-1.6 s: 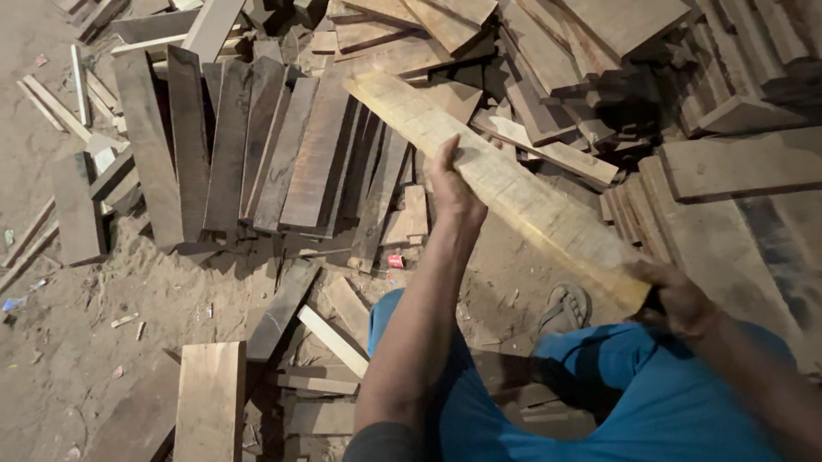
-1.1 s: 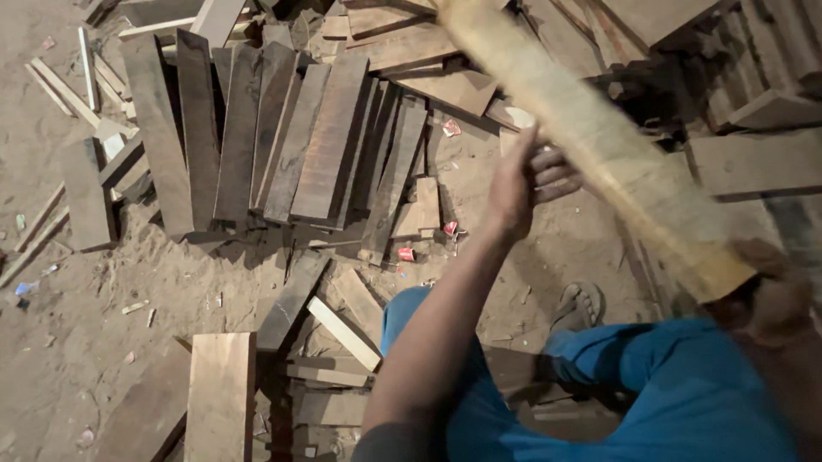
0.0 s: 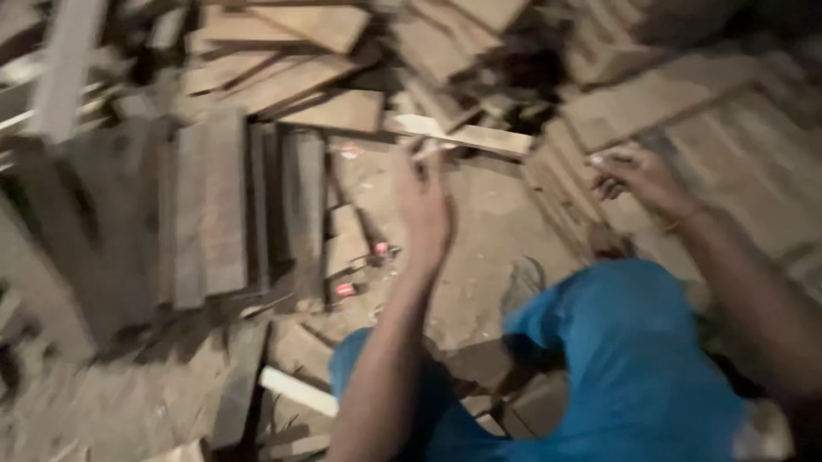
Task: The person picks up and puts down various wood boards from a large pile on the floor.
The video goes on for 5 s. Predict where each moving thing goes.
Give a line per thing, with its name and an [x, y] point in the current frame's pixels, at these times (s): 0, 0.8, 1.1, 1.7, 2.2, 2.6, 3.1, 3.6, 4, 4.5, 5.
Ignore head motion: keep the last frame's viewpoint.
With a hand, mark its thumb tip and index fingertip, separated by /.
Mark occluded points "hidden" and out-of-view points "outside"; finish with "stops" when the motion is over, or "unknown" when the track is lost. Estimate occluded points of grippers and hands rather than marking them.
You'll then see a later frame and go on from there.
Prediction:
wide golden saw-marked board: [658, 99] [658, 99] [654, 62] [646, 89] [657, 109] [659, 118] [720, 154] [718, 165] [709, 171] [731, 158] [483, 110]
left hand: [433, 151]/[423, 138] [463, 165]/[442, 148] [490, 170]/[470, 142] [509, 179]/[492, 146] [516, 187]/[500, 151] [524, 191]/[508, 152] [527, 194]/[516, 150] [524, 198]/[513, 156] [525, 201]/[513, 157] [539, 191]/[521, 152] [467, 132]/[469, 116]
right hand: [598, 159]/[586, 164] [547, 151]/[545, 113] [540, 125]/[518, 106] [545, 180]/[518, 173] [533, 204]/[537, 165] [556, 198]/[556, 164] [677, 242]/[730, 218] [633, 233]/[708, 220] [622, 230]/[704, 218] [745, 236]/[787, 210] [576, 238]/[626, 108]

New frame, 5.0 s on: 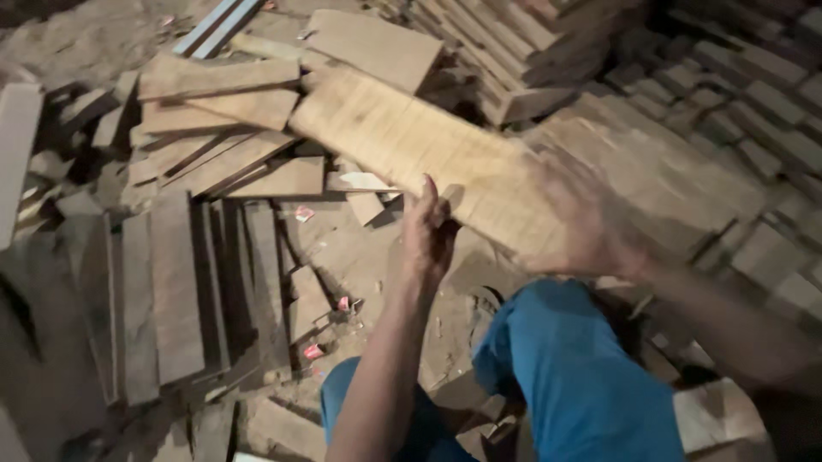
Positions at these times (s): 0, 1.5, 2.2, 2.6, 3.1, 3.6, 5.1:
wide golden saw-marked board: [430, 160] [353, 164] [380, 172] [405, 187] [335, 53] [274, 153] [274, 153]
wide grey-tan board: [647, 137] [647, 137] [647, 137] [647, 137] [647, 137] [647, 137] [619, 180]
left hand: [425, 183]/[425, 171] [355, 195]/[341, 180] [370, 190]/[353, 176] [380, 192]/[381, 189] [356, 173]/[378, 153] [364, 182]/[382, 176] [566, 196]/[557, 203]
right hand: [527, 252]/[537, 146] [509, 187]/[465, 201] [485, 198]/[462, 209] [486, 191]/[467, 205] [392, 45]/[356, 63] [549, 212]/[546, 199] [577, 287]/[610, 255]

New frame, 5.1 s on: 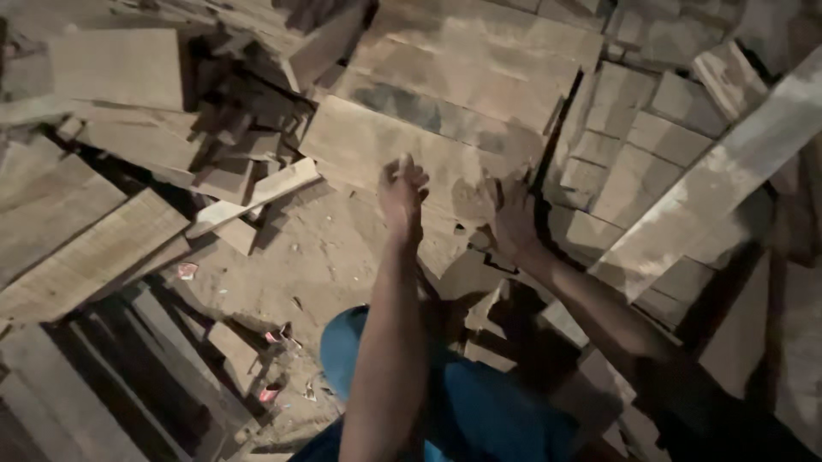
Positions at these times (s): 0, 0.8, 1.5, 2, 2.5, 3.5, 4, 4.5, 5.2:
wide grey-tan board: [411, 160] [408, 140] [422, 152] [436, 161] [452, 126] [478, 81] [237, 17] [19, 192] [19, 192]
narrow dark-stained plank: [437, 119] [437, 119] [437, 119] [437, 119] [437, 119] [437, 119] [437, 119] [437, 119] [450, 93]
left hand: [408, 155]/[409, 160] [492, 186]/[485, 184] [474, 163]/[429, 176] [459, 156]/[439, 173] [439, 139]/[450, 130] [425, 102]/[443, 89] [11, 79]/[23, 81] [179, 261]/[203, 243] [245, 222]/[262, 213]
right hand: [478, 223]/[494, 177] [491, 213]/[497, 180] [527, 198]/[519, 161] [532, 227]/[520, 186] [589, 198]/[629, 146] [586, 158]/[565, 149] [217, 45]/[215, 96] [335, 221]/[331, 187] [518, 145]/[540, 131]

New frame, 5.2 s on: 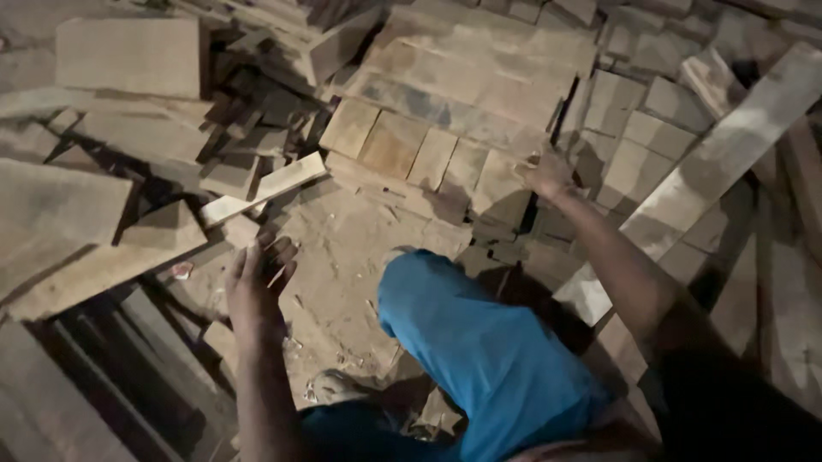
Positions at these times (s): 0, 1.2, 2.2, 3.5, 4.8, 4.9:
narrow dark-stained plank: [450, 115] [405, 146] [479, 172] [119, 296] [84, 405] [89, 401]
left hand: [254, 244]/[270, 235] [276, 231]/[292, 227] [276, 234]/[292, 229] [139, 286]/[137, 272] [41, 407]/outside [41, 406]/outside
right hand: [516, 167]/[536, 154] [463, 215]/[477, 161] [562, 206]/[539, 210] [273, 181]/[262, 112] [282, 291]/[241, 260] [279, 285]/[241, 256]

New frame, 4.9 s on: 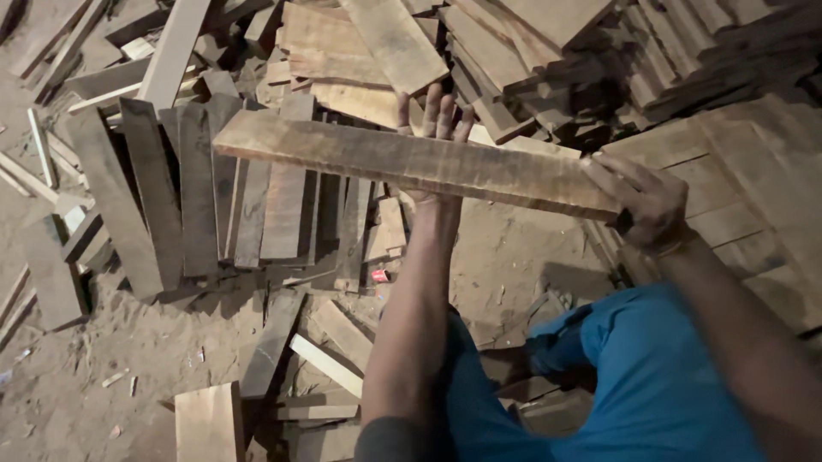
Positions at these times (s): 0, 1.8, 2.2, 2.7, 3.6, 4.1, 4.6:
narrow dark-stained plank: [417, 163] hidden hidden hidden hidden hidden outside
narrow reddish-brown plank: [764, 186] hidden hidden hidden [761, 192] [712, 181] [696, 185]
left hand: [379, 144]/[399, 97] [446, 119]/[489, 125] [458, 119]/[491, 131] [485, 137]/[503, 141] [508, 142]/[520, 162] [533, 144]/[544, 163] [575, 173]/[577, 190]
right hand: [579, 203]/[587, 163] outside [576, 140]/[570, 132] [756, 249]/[751, 247] [778, 275]/outside [696, 270]/[735, 256] [646, 269]/[713, 255]

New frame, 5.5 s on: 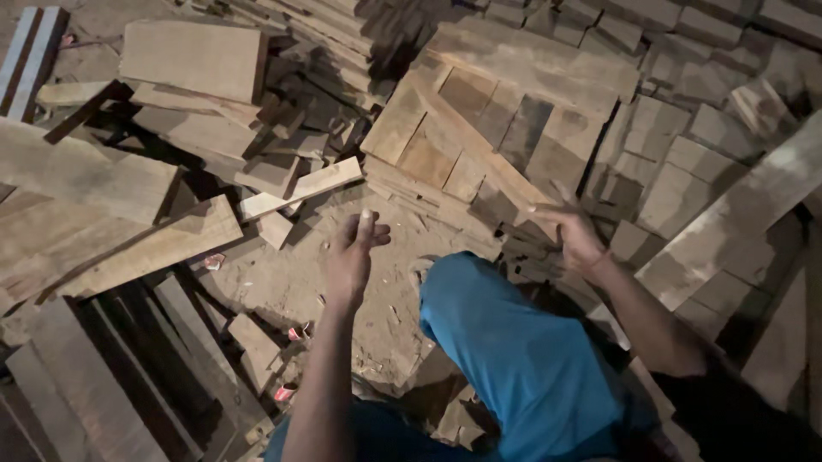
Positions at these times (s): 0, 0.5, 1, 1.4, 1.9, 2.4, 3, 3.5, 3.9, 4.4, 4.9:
narrow reddish-brown plank: [485, 154] [372, 202] [316, 207] [309, 198] [371, 134] [517, 169] [566, 210] [546, 190] [549, 173] [395, 135] [289, 200]
left hand: [367, 214]/[378, 219] [342, 201]/[367, 200] [310, 216]/[320, 206] [316, 210]/[328, 201] [385, 205]/[387, 174] [373, 201]/[389, 187] [358, 205]/[375, 195] [353, 211]/[371, 200] [349, 205]/[368, 194] [389, 182]/[378, 178] [286, 197]/[297, 183]
right hand: [544, 209]/[533, 201] [485, 230]/[466, 162] [438, 230]/[420, 161] [432, 239]/[416, 158] [507, 254]/[527, 177] [561, 227]/[553, 231] [654, 241]/[678, 220] [552, 252]/[575, 207] [572, 236]/[599, 206] [496, 214]/[485, 128] [383, 233]/[332, 158]

